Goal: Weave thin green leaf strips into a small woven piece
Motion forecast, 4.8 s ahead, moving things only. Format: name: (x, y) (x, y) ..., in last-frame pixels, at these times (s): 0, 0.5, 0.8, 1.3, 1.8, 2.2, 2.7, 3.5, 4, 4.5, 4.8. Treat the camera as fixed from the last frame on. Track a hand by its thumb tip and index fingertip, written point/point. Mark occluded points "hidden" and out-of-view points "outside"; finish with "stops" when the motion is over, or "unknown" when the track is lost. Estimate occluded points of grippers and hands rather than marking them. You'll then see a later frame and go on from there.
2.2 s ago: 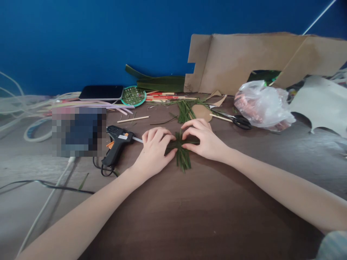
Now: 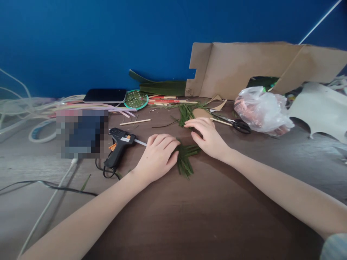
thin green leaf strip: (164, 126) (168, 128) (174, 129) (178, 134) (180, 133) (178, 133) (178, 133) (180, 126) (178, 138) (178, 133) (177, 133)
left hand: (176, 150)/(179, 146) (159, 139)/(165, 132) (161, 136)/(170, 127) (166, 145)/(180, 139) (164, 144)/(178, 137) (166, 142)/(176, 136) (164, 141)/(167, 139) (174, 151)/(171, 140) (174, 151)/(170, 144) stops
right hand: (195, 133)/(184, 129) (195, 134)/(186, 131) (195, 130)/(188, 131) (189, 137)/(190, 140) (192, 131)/(192, 138) (190, 134)/(189, 137) (191, 132)/(189, 137) (192, 128)/(196, 131) (190, 134)/(193, 138) stops

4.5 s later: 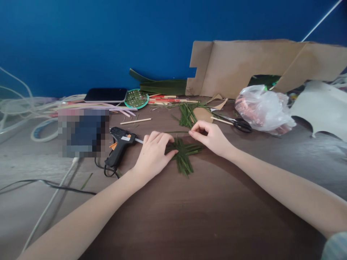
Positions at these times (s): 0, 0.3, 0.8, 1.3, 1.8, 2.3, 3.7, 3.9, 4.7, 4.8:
thin green leaf strip: (178, 132) (178, 132) (178, 132) (178, 136) (177, 139) (177, 140) (179, 141) (180, 141) hidden hidden
left hand: (174, 150)/(171, 145) (173, 150)/(171, 142) (173, 150)/(171, 142) (173, 150)/(173, 143) (173, 150)/(173, 141) (173, 150)/(170, 147) (173, 150)/(176, 141) (173, 150)/(177, 142) (174, 148)/(181, 144) (175, 148)/(182, 143)
right hand: (190, 133)/(194, 136) (190, 133)/(194, 136) (190, 133)/(194, 137) (189, 136)/(193, 140) (188, 140)/(192, 144) (187, 141)/(192, 143) (181, 143)/(188, 145) (181, 144)/(188, 145) (185, 133)/(184, 140) (185, 133)/(183, 139)

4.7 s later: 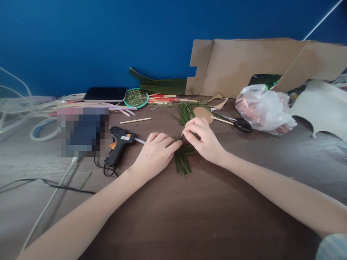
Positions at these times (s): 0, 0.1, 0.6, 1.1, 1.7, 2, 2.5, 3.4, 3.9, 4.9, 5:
left hand: (174, 147)/(181, 144) (174, 148)/(182, 143) (170, 145)/(175, 144) (165, 145)/(172, 142) (164, 144)/(171, 142) (164, 144)/(171, 142) (164, 144)/(171, 143) (163, 144)/(171, 142) (169, 146)/(172, 123) (173, 144)/(173, 145) (172, 144)/(173, 145)
right hand: (185, 132)/(184, 139) (184, 132)/(183, 139) (182, 137)/(177, 138) (178, 145)/(177, 139) (180, 145)/(177, 140) (180, 145)/(176, 141) (180, 143)/(176, 139) (181, 143)/(178, 144) (184, 141)/(179, 144) (182, 142)/(178, 139) (182, 141)/(178, 139)

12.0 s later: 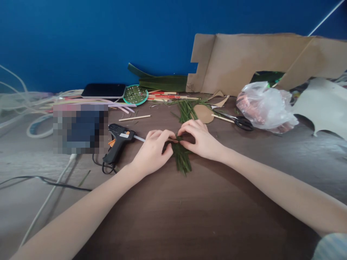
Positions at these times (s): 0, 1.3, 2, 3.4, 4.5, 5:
left hand: (168, 144)/(175, 141) (168, 144)/(174, 142) (167, 144)/(174, 142) (167, 144)/(174, 142) (166, 143)/(174, 142) (167, 144)/(177, 129)

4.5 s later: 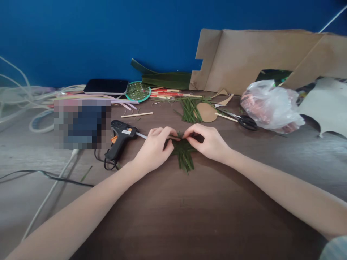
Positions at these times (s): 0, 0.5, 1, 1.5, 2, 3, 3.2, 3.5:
left hand: (169, 141)/(176, 139) (169, 141)/(180, 127) (172, 145)/(185, 129) (172, 144)/(183, 130) (173, 144)/(181, 144) (177, 146)/(182, 143) stops
right hand: (188, 138)/(186, 139) (190, 138)/(185, 136) (185, 139)/(176, 130) (189, 135)/(187, 134) (192, 139)/(187, 137) stops

